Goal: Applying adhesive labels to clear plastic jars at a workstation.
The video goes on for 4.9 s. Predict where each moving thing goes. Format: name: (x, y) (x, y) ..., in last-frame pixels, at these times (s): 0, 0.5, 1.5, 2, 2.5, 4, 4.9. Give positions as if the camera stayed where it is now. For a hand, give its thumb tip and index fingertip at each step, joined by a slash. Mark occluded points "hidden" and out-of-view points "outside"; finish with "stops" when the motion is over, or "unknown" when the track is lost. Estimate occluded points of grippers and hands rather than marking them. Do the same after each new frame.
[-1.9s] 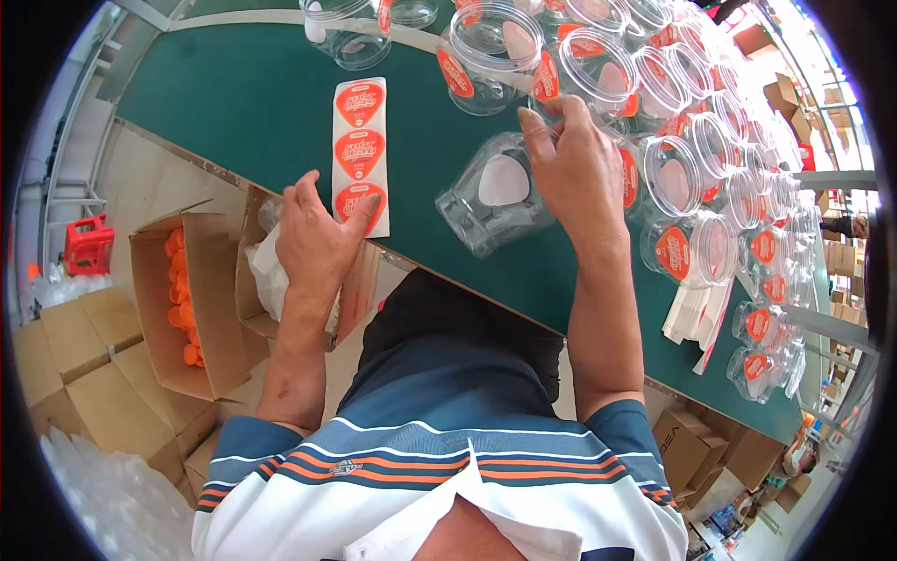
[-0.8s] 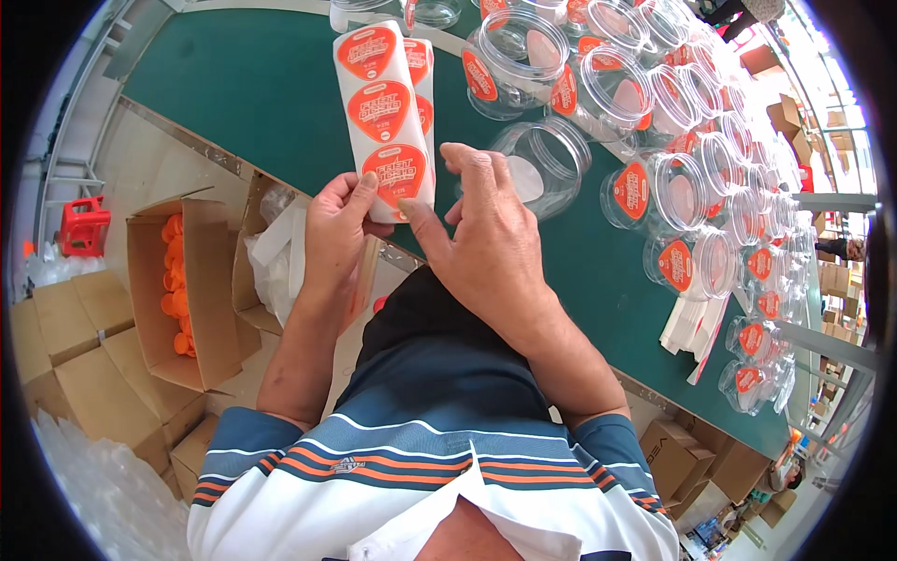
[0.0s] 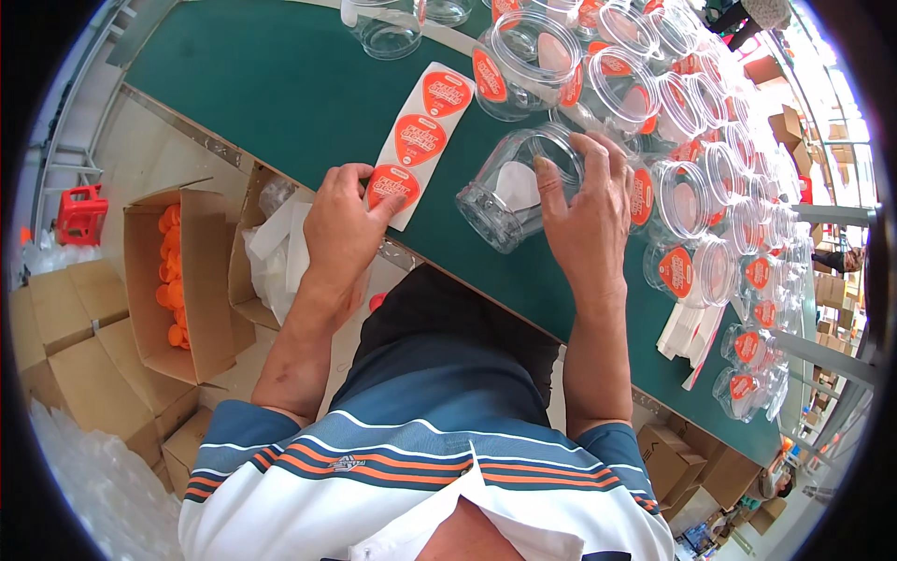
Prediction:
label backing strip: (419, 143) (401, 146) (371, 113) (372, 100) (401, 104) (419, 107) (411, 138)
orange teardrop label: (392, 187) (363, 188) (368, 175) (367, 165) (396, 170) (421, 182) (477, 192)
orange teardrop label: (444, 94) (438, 103) (380, 45) (383, 28) (413, 28) (432, 26) (436, 86)
left hand: (401, 198)/(362, 179) (374, 194)/(347, 174) (330, 176)/(337, 174) (335, 176)/(334, 174) (365, 183)/(368, 172) (381, 192)/(377, 163) (483, 217)/(471, 176)
right hand: (545, 166)/(575, 139) (524, 179)/(552, 148) (382, 194)/(399, 174) (382, 214)/(410, 165) (392, 198)/(399, 180) (442, 201)/(444, 200) (505, 195)/(505, 188)

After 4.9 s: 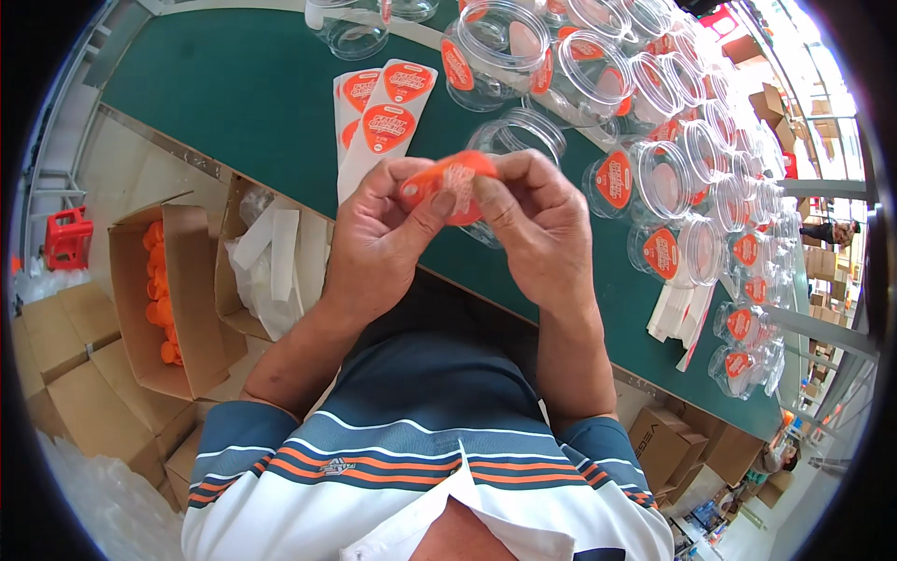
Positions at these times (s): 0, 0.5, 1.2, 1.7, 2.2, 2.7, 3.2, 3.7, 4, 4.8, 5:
clear plastic jar: (513, 151) (498, 190) (497, 186) (504, 179) (510, 185) outside outside outside outside hidden hidden
clear plastic jar: hidden hidden hidden hidden hidden hidden hidden outside outside (480, 174) (478, 165)
orange teardrop label: (451, 185) (519, 159) (512, 166) (512, 161) (521, 194) outside outside outside outside hidden hidden
left hand: (456, 210)/(443, 170) (489, 234)/(475, 159) (483, 233)/(481, 166) (487, 232)/(492, 162) (532, 216)/(559, 134) outside/(185, 7) outside outside outside (432, 190)/(404, 128) (377, 164)/(343, 131)
right hand: (477, 186)/(477, 178) (530, 148)/(539, 153) (518, 158)/(536, 157) (548, 149)/(568, 147) (554, 181)/(558, 167) (473, 190)/(481, 162) (435, 183)/(432, 169) (424, 188)/(424, 180) (424, 189)/(424, 184) (536, 163)/(532, 175) (537, 136)/(535, 157)

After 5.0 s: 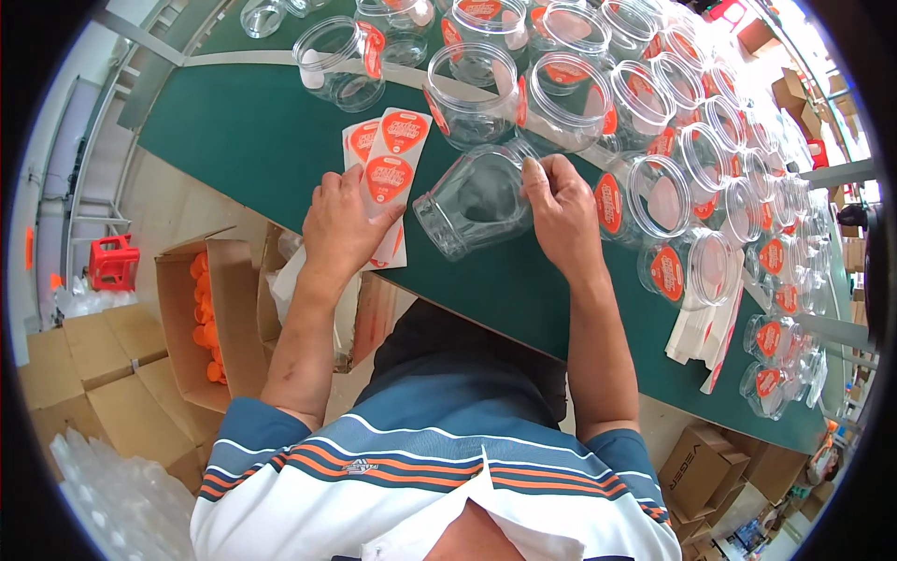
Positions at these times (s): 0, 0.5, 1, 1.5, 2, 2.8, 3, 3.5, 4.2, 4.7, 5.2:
clear plastic jar: (476, 201) (482, 207) (493, 189) (493, 189) (493, 189) (493, 189) (493, 189) (486, 210) (480, 210) (490, 198) (480, 256)
label backing strip: (388, 182) (357, 164) (397, 181) (384, 166) (387, 179) (368, 200) stops
orange teardrop label: (388, 177) (357, 161) (399, 179) (389, 179) (396, 190) (422, 192) (490, 153) (496, 184) (494, 189) (495, 183) (488, 208)
orange teardrop label: (402, 130) (370, 94) (395, 93) (391, 94) (401, 107) (389, 147) stops
left hand: (389, 205)/(358, 176) (363, 191)/(343, 163) (380, 213)/(373, 180) (379, 225)/(377, 199) (365, 221)/(361, 190) (430, 235)/(407, 186) (467, 246)/(431, 181) (482, 261)/(459, 197) (478, 263)/(465, 206) (497, 238)/(527, 181) (453, 238)/(439, 184)
right hand: (529, 167)/(531, 187) (512, 171)/(535, 147) (429, 192)/(441, 163) (411, 219)/(410, 210) (421, 221)/(426, 218) (435, 213)/(439, 210) (500, 159)/(509, 172) (504, 184)/(531, 193) (500, 195)/(528, 189) (535, 177)/(549, 172) (521, 209)/(520, 201)

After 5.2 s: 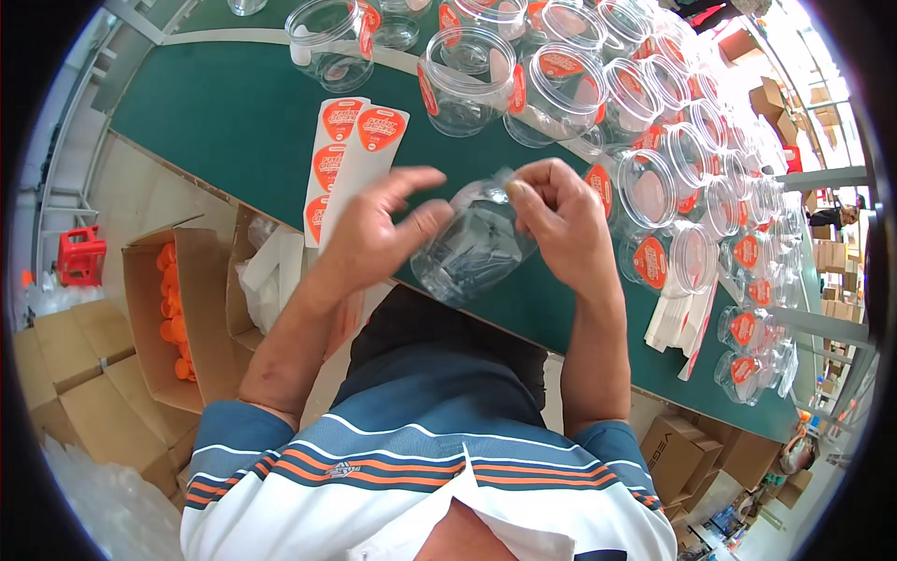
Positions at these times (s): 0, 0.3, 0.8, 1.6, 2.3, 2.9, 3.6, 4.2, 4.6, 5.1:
clear plastic jar: (474, 241) (475, 228) (461, 220) (461, 220) (461, 220) (461, 220) (461, 220) (475, 216) stops
label backing strip: (360, 171) (365, 160) (393, 189) (414, 211) (401, 238) (240, 262) hidden hidden hidden hidden
orange teardrop label: (478, 194) (473, 210) (462, 214) (462, 214) (462, 214) (462, 214) (469, 212) (473, 210) hidden hidden
orange teardrop label: (378, 128) (373, 123) (415, 165) (443, 158) (408, 156) (447, 161) (412, 182) (520, 161) (485, 191) (479, 195)
left hand: (443, 223)/(428, 168) (367, 163)/(352, 127) (395, 203)/(407, 159) (405, 184)/(404, 152) (409, 197)/(414, 172) (218, 242)/(211, 234) (415, 199)/(411, 176) (470, 247)/(454, 181) (469, 252)/(453, 184) (466, 252)/(457, 192)
right hand: (514, 196)/(512, 188) (498, 142)/(520, 128) (442, 155)/(459, 132) (460, 166)/(471, 157) (448, 198)/(445, 193) (496, 183)/(490, 180) (455, 210)/(452, 202) (525, 146)/(524, 150) (487, 184)/(507, 186) (483, 186)/(508, 185)

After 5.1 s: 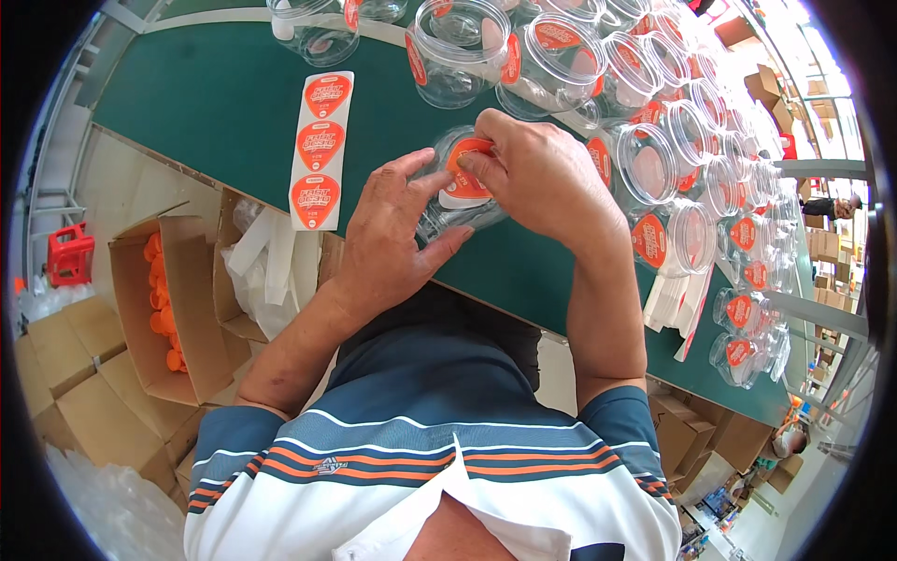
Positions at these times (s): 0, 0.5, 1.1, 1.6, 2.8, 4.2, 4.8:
clear plastic jar: (460, 187) (472, 179) (415, 193) outside outside hidden hidden
clear plastic jar: hidden hidden hidden outside outside (461, 176) (486, 150)
label backing strip: (321, 150) (321, 150) (321, 150) (321, 150) (321, 150) (303, 159) (352, 108)
orange teardrop label: hidden hidden (421, 163) outside outside hidden hidden
orange teardrop label: (469, 168) (485, 172) (405, 228) outside outside hidden hidden
orange teardrop label: (314, 199) (314, 199) (314, 199) (314, 199) (314, 199) (301, 211) (348, 175)
left hand: (457, 228)/(447, 165) (475, 228)/(488, 173) (423, 228)/(423, 95) outside outside (297, 199)/(268, 188) (314, 172)/(320, 169)
right hand: (474, 159)/(501, 158) (525, 161)/(532, 158) (472, 172)/(464, 160) (415, 181)/(412, 169) (395, 186)/(400, 180) (497, 171)/(520, 139) (372, 190)/(386, 140)

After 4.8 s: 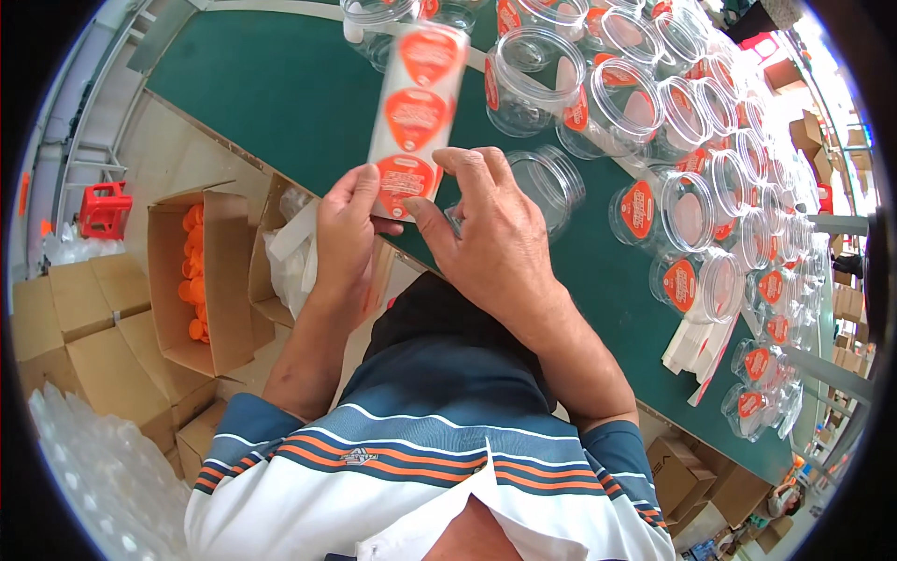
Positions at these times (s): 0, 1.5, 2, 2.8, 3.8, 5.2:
clear plastic jar: (540, 189) (540, 189) (540, 189) (540, 189) (540, 189) (515, 209)
label backing strip: (415, 121) (374, 129) (380, 94) (410, 108) (373, 156) (373, 156)
orange teardrop label: (404, 184) (428, 162) (430, 171) (445, 172) (463, 178) (525, 194)
left hand: (372, 177)/(377, 174) (411, 191)/(415, 193) (423, 204)/(426, 200) (402, 203)/(407, 204) (447, 202)/(445, 187) (501, 251)/(497, 200)
right hand: (428, 203)/(447, 159) (440, 192)/(443, 180) (450, 191)/(453, 191) (480, 191)/(478, 191) (498, 202)/(497, 198) (526, 190)/(538, 193)

